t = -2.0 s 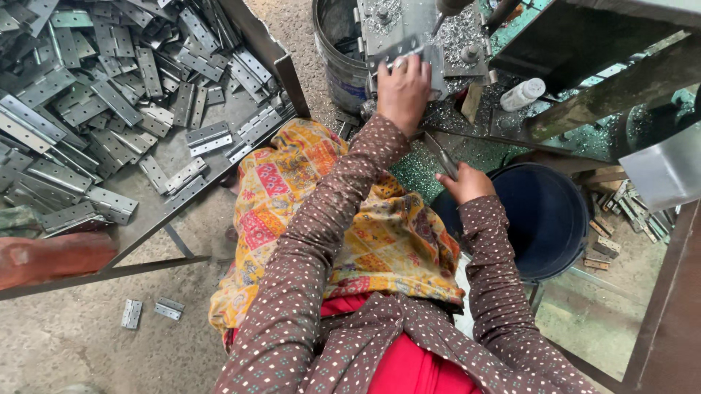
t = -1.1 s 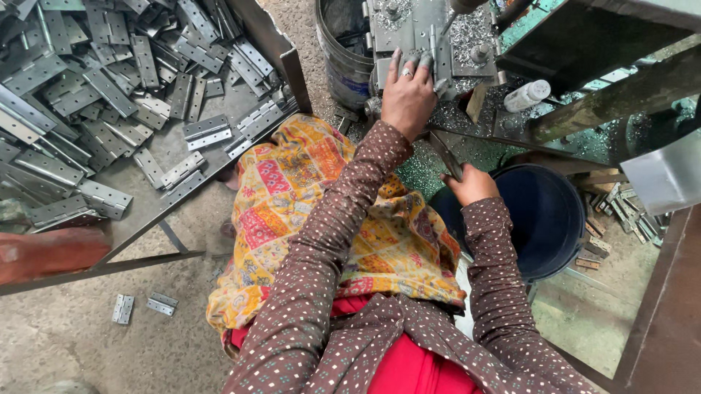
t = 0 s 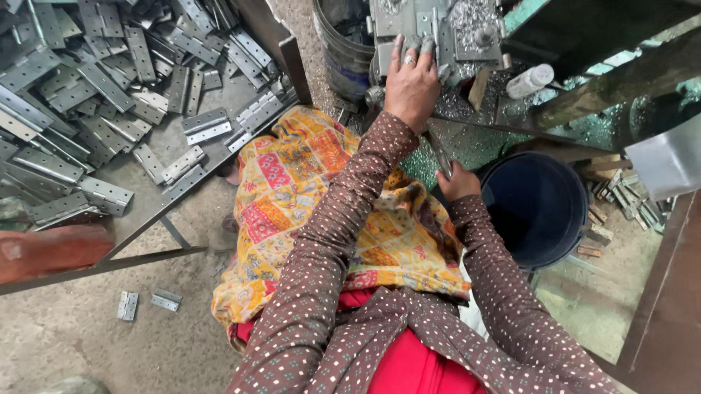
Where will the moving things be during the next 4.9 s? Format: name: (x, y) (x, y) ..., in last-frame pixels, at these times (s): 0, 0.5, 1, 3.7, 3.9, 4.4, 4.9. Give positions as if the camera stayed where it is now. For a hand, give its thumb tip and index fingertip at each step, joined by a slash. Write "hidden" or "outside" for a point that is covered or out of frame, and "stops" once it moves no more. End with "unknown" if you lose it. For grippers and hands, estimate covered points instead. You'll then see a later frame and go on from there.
metal lever handle: (439, 154) (440, 156) (452, 147) (435, 142) stops
steel butt hinge: (435, 33) (437, 18) (433, 18) outside stops
steel butt hinge: hidden hidden hidden hidden (274, 47) (275, 40) (297, 50)
left hand: (430, 75)/(426, 62) (435, 61)/(431, 48) (431, 63)/(425, 49) (223, 46)/(213, 33) (252, 49)/(243, 35) (253, 51)/(241, 43) (275, 51)/(260, 44)
right hand: (435, 174)/(446, 171) (439, 172)/(453, 170) (452, 173)/(467, 167) (432, 163)/(448, 164) (433, 165)/(451, 164) stops

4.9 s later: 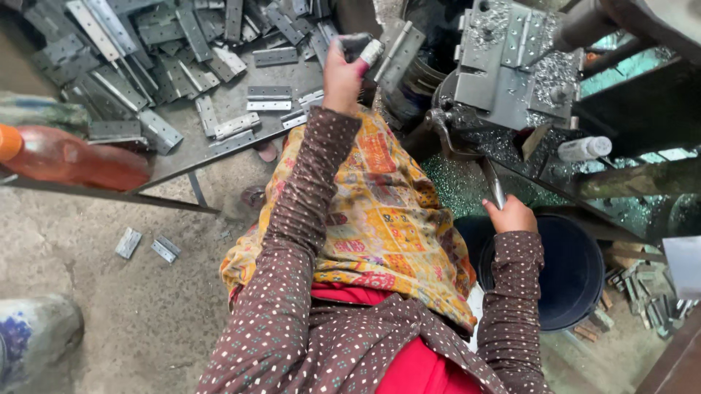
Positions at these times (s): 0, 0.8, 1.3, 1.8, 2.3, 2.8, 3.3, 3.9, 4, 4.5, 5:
metal lever handle: (492, 182) (499, 185) (493, 188) (488, 195) (480, 195) (481, 193) (493, 188) stops
steel butt hinge: (395, 55) (500, 107) (515, 86) (519, 84) (521, 75) (523, 61) (525, 56) (521, 64) (513, 91) (515, 126) (497, 74)
left hand: (375, 50)/(363, 40) (494, 144)/(497, 111) (507, 119)/(504, 92) (512, 111)/(506, 90) (504, 109)/(502, 96) (506, 94)/(504, 81) (515, 92)/(504, 81) (512, 108)/(504, 100) (507, 128)/(500, 120) (505, 132)/(506, 118) (501, 93)/(503, 81)
right hand: (484, 200)/(501, 204) (489, 204)/(508, 207) (482, 206)/(500, 212) (480, 209)/(494, 214) (470, 211)/(483, 214) (475, 207)/(490, 211) (485, 210)/(502, 212) (484, 206)/(501, 212) stops

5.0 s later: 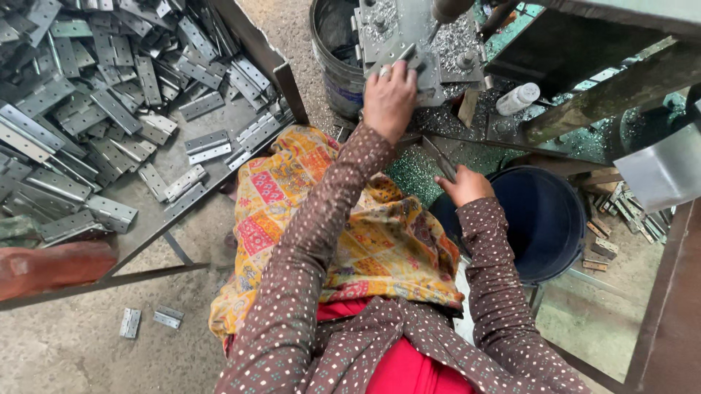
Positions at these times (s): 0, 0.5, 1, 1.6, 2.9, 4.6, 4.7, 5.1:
metal lever handle: (440, 160) (438, 161) (432, 170) (436, 171) (434, 171) (425, 154) (425, 153) (433, 157)
steel butt hinge: (399, 60) (422, 72) (422, 63) (424, 47) (422, 25) stops
left hand: (409, 76)/(406, 64) (426, 100)/(414, 84) (417, 96)/(412, 80) (420, 78)/(415, 68) (416, 61)/(412, 54) unknown
right hand: (437, 179)/(459, 180) (435, 181)/(456, 181) (428, 189)/(442, 187) (431, 184)/(446, 184) stops

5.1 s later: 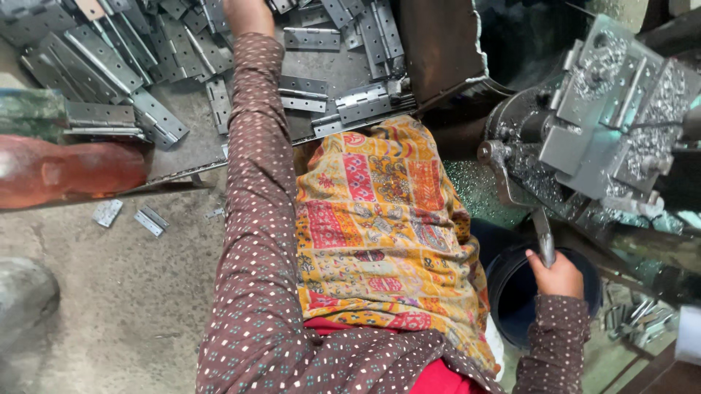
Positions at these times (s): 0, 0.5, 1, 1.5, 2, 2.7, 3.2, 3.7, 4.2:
metal lever handle: (543, 234) (555, 243) (558, 248) (558, 247) (602, 278) (664, 247) stops
steel butt hinge: hidden (447, 77) (612, 159) (605, 160) (582, 164) (610, 251) (628, 271) (608, 264) (609, 276)
left hand: (253, 4)/outside (430, 101)/(432, 56) (575, 164)/(603, 148) (554, 170)/(590, 145) (541, 180)/(558, 152) (560, 247)/(575, 229) (574, 265)/(590, 247) (563, 245)/(573, 242) (564, 299)/(603, 292)
right hand: (528, 252)/(540, 261) (540, 258)/(554, 263) (542, 261)/(558, 266) (538, 263)/(557, 269) (578, 273)/(601, 265) (619, 263)/(627, 243) (629, 280)/(645, 264) (626, 287)/(633, 264) (617, 281)/(614, 270)

